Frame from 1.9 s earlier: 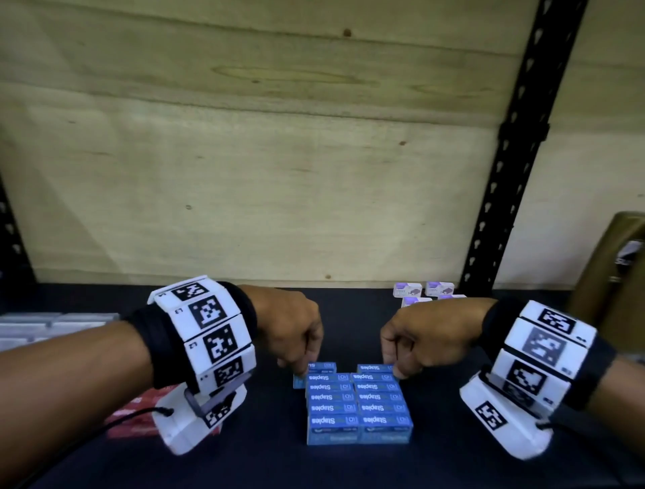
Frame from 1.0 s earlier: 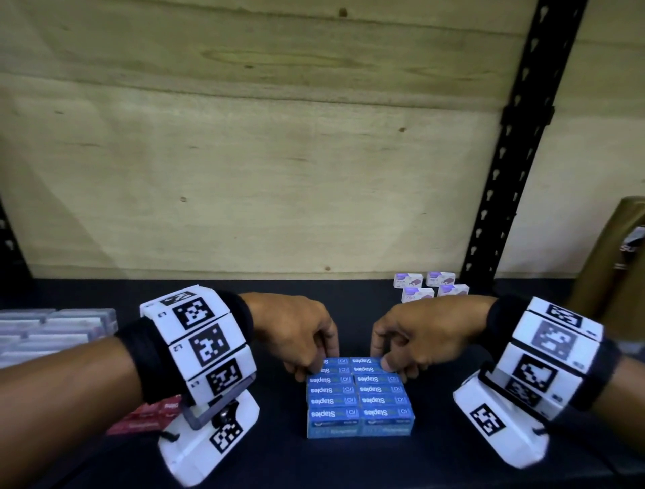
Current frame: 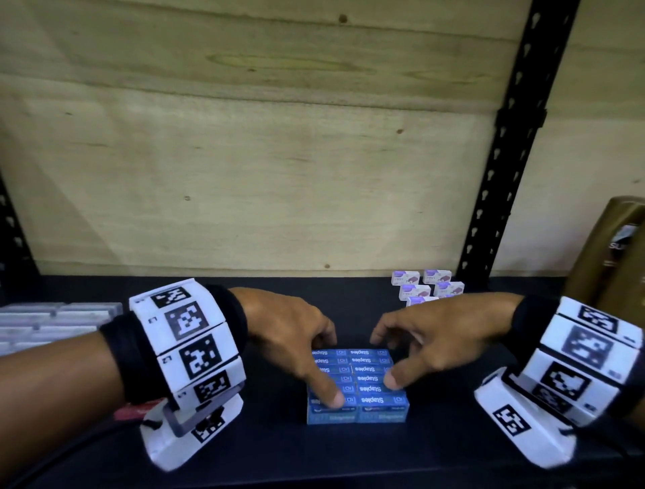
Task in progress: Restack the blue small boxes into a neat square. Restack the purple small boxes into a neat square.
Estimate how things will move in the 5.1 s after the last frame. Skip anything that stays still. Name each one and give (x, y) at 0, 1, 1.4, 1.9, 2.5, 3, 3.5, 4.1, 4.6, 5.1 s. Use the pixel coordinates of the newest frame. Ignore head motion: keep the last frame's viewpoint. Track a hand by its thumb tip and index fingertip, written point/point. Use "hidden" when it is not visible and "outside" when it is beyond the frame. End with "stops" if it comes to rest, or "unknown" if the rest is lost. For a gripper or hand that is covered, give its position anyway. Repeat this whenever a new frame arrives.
small blue staples box: (331, 354) (306, 349) (300, 351) (293, 354) stops
small blue staples box: (369, 354) (341, 348) stops
block of blue staples boxes: (357, 390) (325, 384) (304, 397) stops
small purple and white box: (422, 300) (422, 300) (422, 300) (429, 301) (426, 330) (437, 380) (453, 383) stops
small purple and white box: hidden (459, 299) (459, 299) (459, 301) (463, 321) (491, 370) (497, 384) stops
left hand: (345, 404)/(337, 354) (324, 409)/(312, 346) (405, 334)/(391, 307) (426, 312)/(414, 287) (428, 327)/(412, 319) (440, 375)/(423, 361) (459, 381)/(440, 366) (476, 368)/(431, 349) (417, 292)/(405, 273) (413, 291)/(405, 283)
right hand: (380, 386)/(369, 345) (373, 413)/(344, 344) (471, 320)/(461, 297) (469, 310)/(463, 294) (471, 322)/(472, 323) (495, 378)/(490, 365) (500, 391)/(491, 374) (473, 354)/(476, 345) (460, 286)/(451, 274) (462, 293)/(459, 286)

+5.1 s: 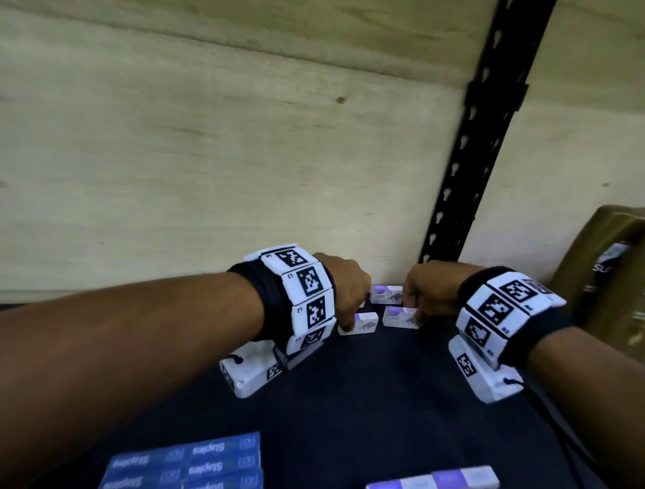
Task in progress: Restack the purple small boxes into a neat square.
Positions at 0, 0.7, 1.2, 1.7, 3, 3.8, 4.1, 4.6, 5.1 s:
small purple and white box: (359, 323) (356, 419) (358, 470) (370, 465) (392, 464) stops
small purple and white box: (401, 317) (435, 399) (463, 456) (471, 459) (455, 457) stops
small purple and white box: (350, 302) (350, 302) (350, 302) (350, 302) (350, 302) (350, 297) (351, 298) (340, 317) (347, 401)
small purple and white box: (386, 294) (386, 294) (386, 294) (386, 294) (386, 294) (387, 295) (387, 295) (392, 306) (427, 385)
left hand: (354, 323)/(345, 311) (351, 418)/(347, 394) (340, 481)/(332, 459) outside/(361, 466) (339, 461)/(364, 385) (344, 295)/(336, 273) (344, 294)/(336, 284) (337, 314)/(330, 309) (352, 398)/(341, 386)
right hand: (416, 321)/(412, 309) (460, 406)/(442, 386) (492, 479)/(478, 475) outside/(448, 458) (449, 414)/(435, 370) (403, 302)/(396, 279) (401, 296)/(396, 285) (403, 308)/(404, 302) (444, 392)/(441, 373)

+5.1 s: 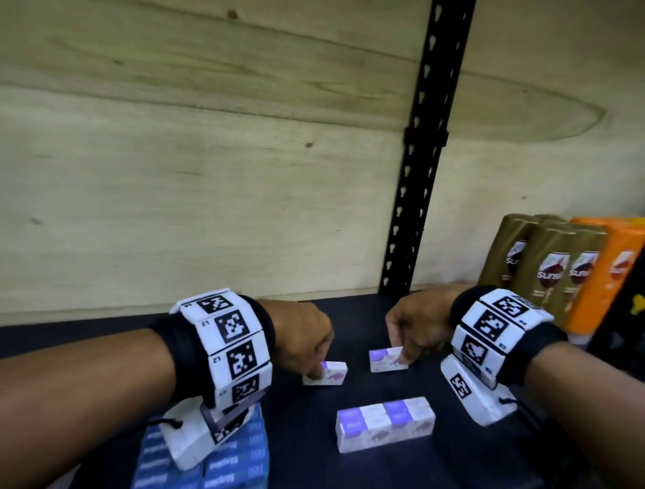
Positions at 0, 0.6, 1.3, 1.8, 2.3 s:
small purple and white box: (326, 373) (336, 421) (350, 409) (356, 410) (363, 407)
small purple and white box: (388, 359) (415, 401) (413, 399) (403, 402) (399, 403)
left hand: (329, 369)/(320, 362) (327, 427)/(327, 409) (334, 452)/(354, 404) (343, 467)/(360, 405) (368, 454)/(359, 410)
right hand: (401, 363)/(398, 349) (438, 410)/(424, 397) (432, 437)/(394, 400) (420, 442)/(388, 398) (414, 445)/(393, 404)

